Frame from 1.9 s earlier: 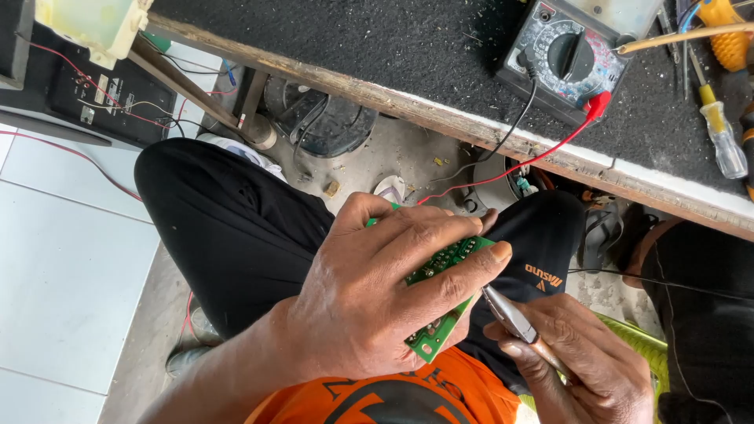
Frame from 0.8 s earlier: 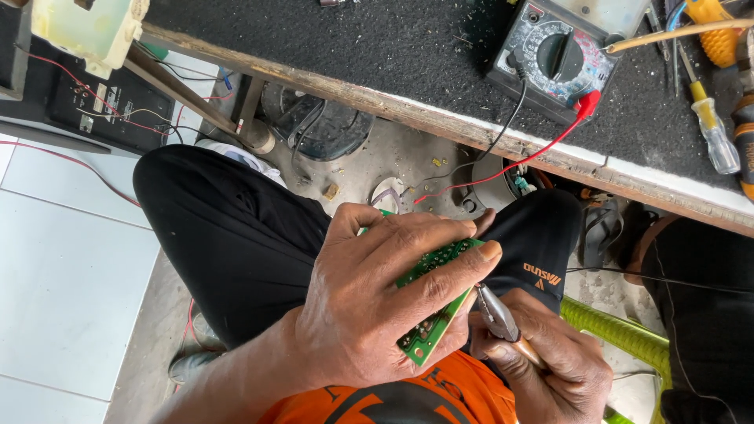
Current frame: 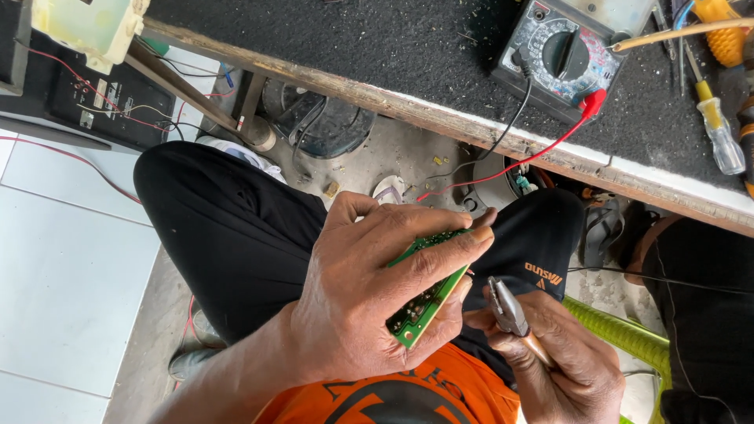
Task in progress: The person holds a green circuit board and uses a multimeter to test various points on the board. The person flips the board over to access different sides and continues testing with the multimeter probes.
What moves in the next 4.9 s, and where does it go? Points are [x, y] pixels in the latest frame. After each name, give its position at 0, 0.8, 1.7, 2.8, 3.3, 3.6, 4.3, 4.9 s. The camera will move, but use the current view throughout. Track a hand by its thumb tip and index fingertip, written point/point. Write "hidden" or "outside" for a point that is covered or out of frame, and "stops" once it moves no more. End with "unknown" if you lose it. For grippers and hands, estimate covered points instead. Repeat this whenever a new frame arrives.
green circuit board: [424, 294] [422, 296] [416, 289] [421, 277] [406, 272] [398, 269] [402, 264] [402, 263]
orange-handled long-nose pliers: [520, 327] [518, 329] [530, 322] [700, 160] [693, 137] [688, 132] stops
left hand: [462, 274]/[488, 234] [466, 276]/[488, 243] [463, 276]/[477, 244] [428, 253]/[462, 211] [396, 225]/[459, 204] [385, 213]/[455, 209] [357, 168]/[443, 192] [358, 167]/[443, 190]
right hand: [492, 336]/[485, 314] [489, 332]/[484, 308] [499, 321]/[485, 313] [668, 144]/[715, 123] [667, 118]/[718, 92] [621, 205]/[604, 210] [454, 251]/[490, 213] [497, 220]/[456, 197]

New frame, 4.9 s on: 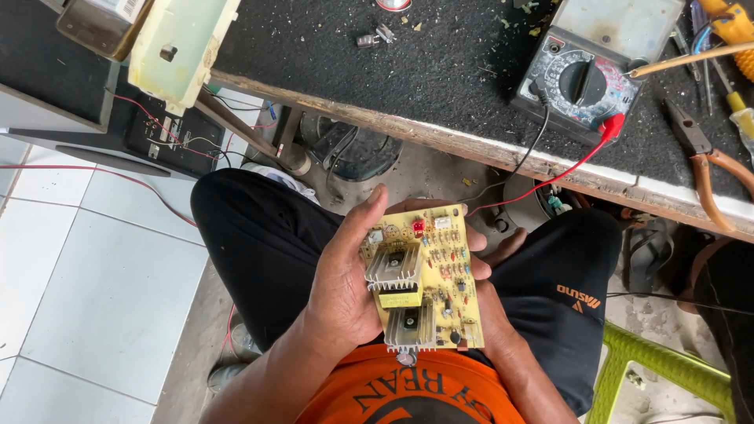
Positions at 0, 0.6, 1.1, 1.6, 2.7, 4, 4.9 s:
green circuit board: [423, 280] [425, 284] [426, 284] [423, 288] [438, 289] [459, 290] [457, 290]
left hand: [382, 192]/[460, 212] [390, 199]/[462, 218] [392, 205]/[464, 223] [394, 219]/[467, 223] [422, 233]/[447, 241] [425, 352]/[468, 188] [404, 350]/[464, 203]
right hand: [518, 241]/[474, 219] [492, 293]/[509, 231] [500, 254]/[494, 223] [423, 270]/[397, 234] [458, 340]/[465, 314] [470, 362]/[489, 338] [476, 355]/[493, 336]

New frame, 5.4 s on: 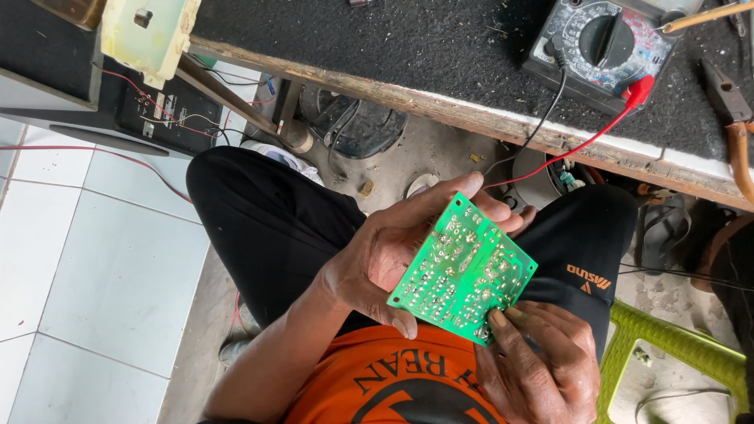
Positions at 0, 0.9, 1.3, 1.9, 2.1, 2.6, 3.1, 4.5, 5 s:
green circuit board: [462, 271] [526, 260] [595, 273] [468, 228] [460, 216] [402, 215] [418, 244] [397, 296] [438, 268]
red multimeter probe with lead: [568, 152] [568, 152] [568, 152] [568, 152] [568, 152] [538, 166] [531, 179] [706, 290] [660, 324]
left hand: [404, 336]/[473, 179] [475, 293]/[482, 164] [517, 323]/[531, 177] [479, 260]/[441, 131] [472, 273]/[439, 130] [389, 268]/[418, 126] [400, 275]/[455, 165] [339, 316]/[462, 162] [398, 281]/[464, 166]
right hand: [481, 342]/[499, 318] [537, 328]/[556, 310] [598, 344]/[598, 304] [491, 309]/[505, 290] [469, 300]/[490, 281] [494, 201]/[516, 168] [492, 203]/[484, 191] [727, 282]/[733, 260] unknown

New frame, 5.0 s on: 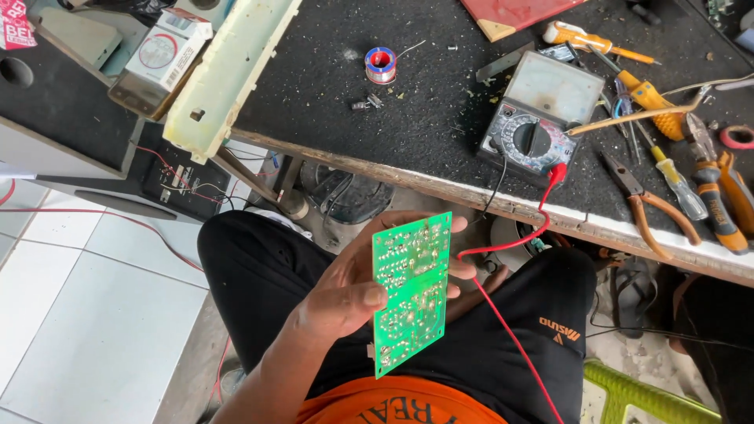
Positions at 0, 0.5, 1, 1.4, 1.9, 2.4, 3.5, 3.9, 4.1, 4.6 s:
green circuit board: [411, 291] [419, 313] [433, 322] [442, 321] [442, 321] [438, 315] [435, 322] stops
red multimeter probe with lead: [611, 363] [589, 394] [547, 369] [527, 340] [522, 336] [515, 328] [514, 333] [508, 333] [508, 332] [516, 334]
left hand: [383, 297]/[427, 223] [377, 312]/[446, 241] [396, 320]/[455, 249] [414, 325]/[460, 250] [417, 325]/[459, 251] [413, 318]/[456, 249] [404, 323]/[452, 257] [403, 326]/[453, 263] [408, 326]/[455, 263] [410, 335]/[454, 258]

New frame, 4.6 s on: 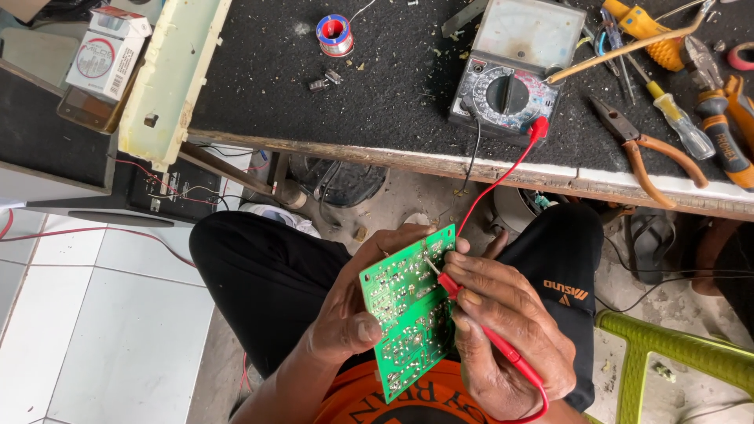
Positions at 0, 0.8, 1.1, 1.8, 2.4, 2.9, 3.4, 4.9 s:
green circuit board: [411, 311] [403, 313] stops
red multimeter probe with lead: [481, 324] [478, 326] [473, 328] [470, 329] [466, 327] [472, 323] [469, 323] [466, 330]
left hand: [375, 332]/[427, 237] [365, 330]/[422, 233] [362, 324]/[420, 236] [353, 317]/[418, 237] [355, 312]/[421, 241] [352, 311]/[414, 233] [354, 313]/[417, 237] [357, 307]/[426, 240]
right hand: [459, 314]/[463, 301] [458, 315]/[460, 302] [455, 322]/[456, 303] [446, 327]/[447, 307] [443, 321]/[444, 305] [448, 319]/[450, 302] [448, 316]/[448, 301] [444, 327]/[445, 311]

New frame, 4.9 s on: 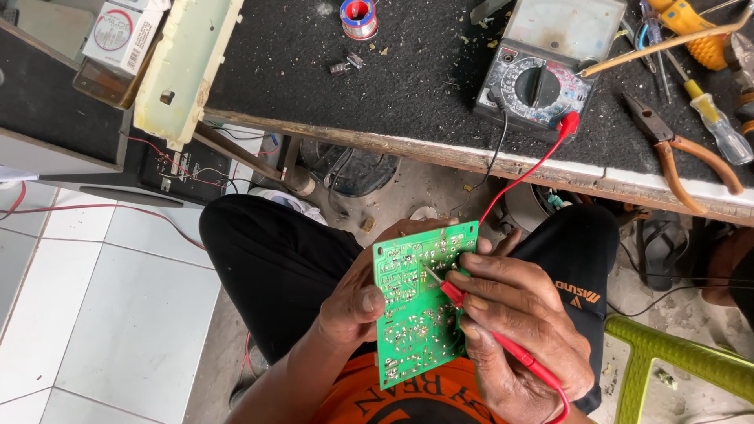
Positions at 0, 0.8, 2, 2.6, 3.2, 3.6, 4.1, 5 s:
red multimeter probe with lead: [489, 330] [478, 328] [487, 330] [490, 334] [486, 326] [488, 331] [489, 334] [511, 324]
left hand: [379, 300]/[451, 235] [388, 303]/[452, 231] [393, 312]/[449, 235] [393, 312]/[448, 237] [393, 312]/[449, 235] [393, 307]/[450, 234] [393, 317]/[457, 233] [400, 310]/[460, 235]
right hand: [465, 325]/[467, 309] [454, 325]/[455, 309] [463, 324]/[464, 308] [465, 326]/[468, 313] [465, 325]/[463, 306] [466, 327]/[466, 310] [467, 332]/[467, 312] [482, 316]/[480, 301]

